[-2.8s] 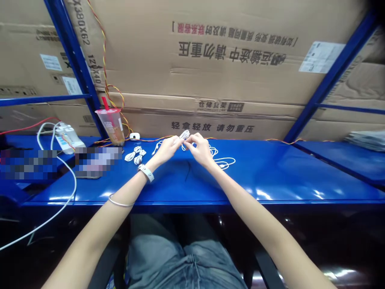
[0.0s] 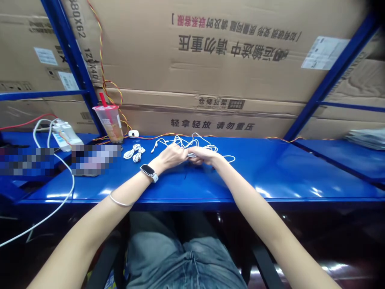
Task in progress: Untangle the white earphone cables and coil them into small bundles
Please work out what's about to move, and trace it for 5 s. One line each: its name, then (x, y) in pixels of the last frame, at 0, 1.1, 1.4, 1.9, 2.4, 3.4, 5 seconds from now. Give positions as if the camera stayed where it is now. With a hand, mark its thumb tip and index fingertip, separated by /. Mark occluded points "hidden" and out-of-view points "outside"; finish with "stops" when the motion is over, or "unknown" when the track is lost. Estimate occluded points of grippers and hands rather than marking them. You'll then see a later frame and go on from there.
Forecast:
white cable: (190, 155) (183, 145) (182, 147) (186, 142) (185, 143) (149, 128) hidden
left hand: (187, 155)/(182, 154) (186, 141)/(177, 154) (186, 141)/(180, 156) (187, 137)/(187, 148) (189, 139)/(191, 144) (154, 131)/(155, 140) (155, 143)/(154, 147)
right hand: (185, 152)/(192, 155) (186, 148)/(183, 144) (186, 148)/(183, 147) (186, 143)/(185, 144) (187, 142)/(188, 143) (188, 146)/(190, 133) (191, 150)/(192, 147)

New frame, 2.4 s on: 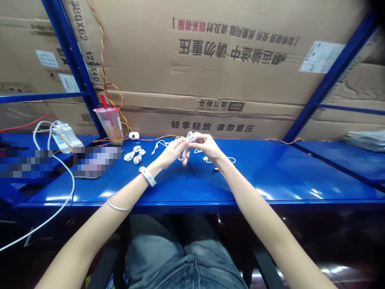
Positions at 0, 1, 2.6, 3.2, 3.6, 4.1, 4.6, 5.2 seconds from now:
white cable: (187, 145) (150, 130) hidden (144, 154) stops
white cable: (170, 144) (170, 144) (170, 144) (175, 147) (169, 139) (166, 137) (180, 137) (180, 135)
left hand: (190, 141)/(192, 146) (155, 133)/(156, 142) (156, 144)/(155, 149) (159, 153)/(161, 153) (165, 132)/(165, 136) (160, 122)/(159, 128) unknown
right hand: (188, 145)/(189, 145) (189, 147)/(191, 134) (191, 151)/(192, 149) (200, 149)/(197, 149) (181, 155)/(174, 152) (181, 155)/(181, 151) (181, 145)/(179, 143) (199, 136)/(198, 138)

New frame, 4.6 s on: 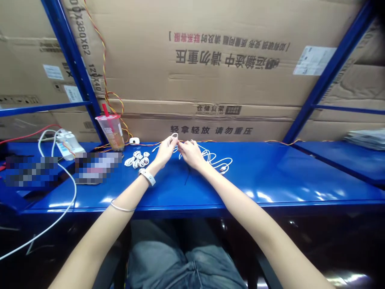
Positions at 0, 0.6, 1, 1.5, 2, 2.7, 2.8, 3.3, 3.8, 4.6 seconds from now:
white cable: (176, 143) (177, 141) (179, 138) (178, 145) (179, 151) (184, 144) (181, 143) (167, 139) (181, 140) (185, 149)
right hand: (181, 149)/(178, 148) (198, 140)/(197, 143) (209, 135)/(209, 141) (183, 159)/(195, 165) (177, 167)/(185, 171) (193, 143)/(193, 147) (187, 145)/(189, 151) (185, 153)/(185, 156) (192, 135)/(192, 138) (193, 144)/(189, 142)

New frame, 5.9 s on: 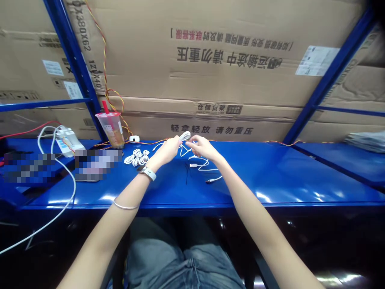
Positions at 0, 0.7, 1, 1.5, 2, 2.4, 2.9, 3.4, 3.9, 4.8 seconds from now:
black twist tie: (187, 173) (187, 176) (185, 170) (186, 163) (188, 154) (186, 154) (193, 142) (185, 143) hidden hidden
left hand: (182, 143)/(181, 145) (176, 142)/(174, 143) (176, 142)/(174, 144) (176, 143)/(174, 144) (180, 141)/(178, 148) (182, 143)/(178, 148) (191, 143)/(188, 149) (188, 138)/(189, 144) (189, 140)/(187, 147) (187, 142)/(183, 148)
right hand: (185, 145)/(188, 146) (185, 167)/(188, 167) (187, 167)/(189, 168) (187, 168)/(187, 168) (188, 153)/(191, 154) (186, 154)/(188, 155) (195, 136)/(198, 137) (186, 141)/(187, 142) (193, 141)/(191, 132) (189, 144)/(187, 147)

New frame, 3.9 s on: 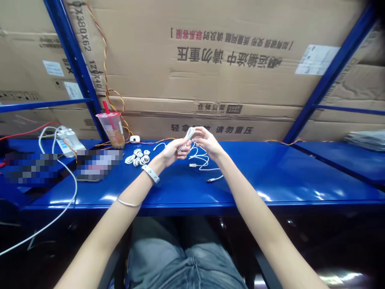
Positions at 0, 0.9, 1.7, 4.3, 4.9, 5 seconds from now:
white cable: (188, 137) (189, 136) (192, 142) (202, 146) (188, 133) (189, 133)
left hand: (190, 140)/(188, 146) (188, 142)/(184, 148) (186, 149)/(186, 148) (196, 151)/(195, 148) (187, 135)/(188, 141) (187, 136)/(189, 141)
right hand: (194, 141)/(191, 132) (190, 143)/(187, 147) (191, 150)/(191, 155) (195, 144)/(194, 148) (190, 140)/(190, 136) (191, 140)/(190, 136)

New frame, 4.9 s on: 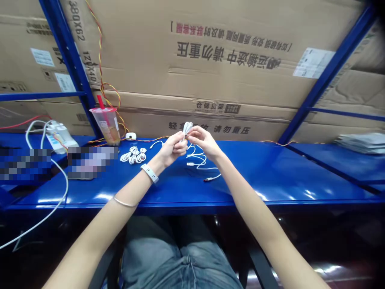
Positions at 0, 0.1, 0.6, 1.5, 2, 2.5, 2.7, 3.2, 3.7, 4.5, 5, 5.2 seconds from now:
white cable: (186, 132) (188, 132) (191, 133) (191, 136) (192, 137) (190, 137) (190, 137) (150, 149) (146, 150) (140, 150) stops
white cable: (197, 158) (197, 158) (197, 158) (197, 158) (197, 158) (197, 158) (197, 158) (197, 158) (197, 158) (176, 145) stops
left hand: (186, 133)/(186, 139) (186, 134)/(187, 139) (189, 138)/(192, 139) (194, 143)/(188, 143) (194, 143)/(189, 145) (187, 141)/(185, 143) (186, 142)/(183, 143) (152, 155)/(148, 150) (155, 151)/(152, 142) (156, 142)/(158, 134) (173, 142)/(176, 138) (171, 134)/(172, 142)
right hand: (188, 138)/(188, 135) (189, 139)/(188, 135) (188, 140)/(188, 137) (191, 142)/(190, 140) (189, 143)/(190, 140) (186, 141)/(187, 140) (184, 141)/(186, 140) (192, 148)/(192, 144) (191, 151)/(187, 150) (192, 148)/(190, 150) (189, 146)/(189, 148) (186, 146)/(187, 148)

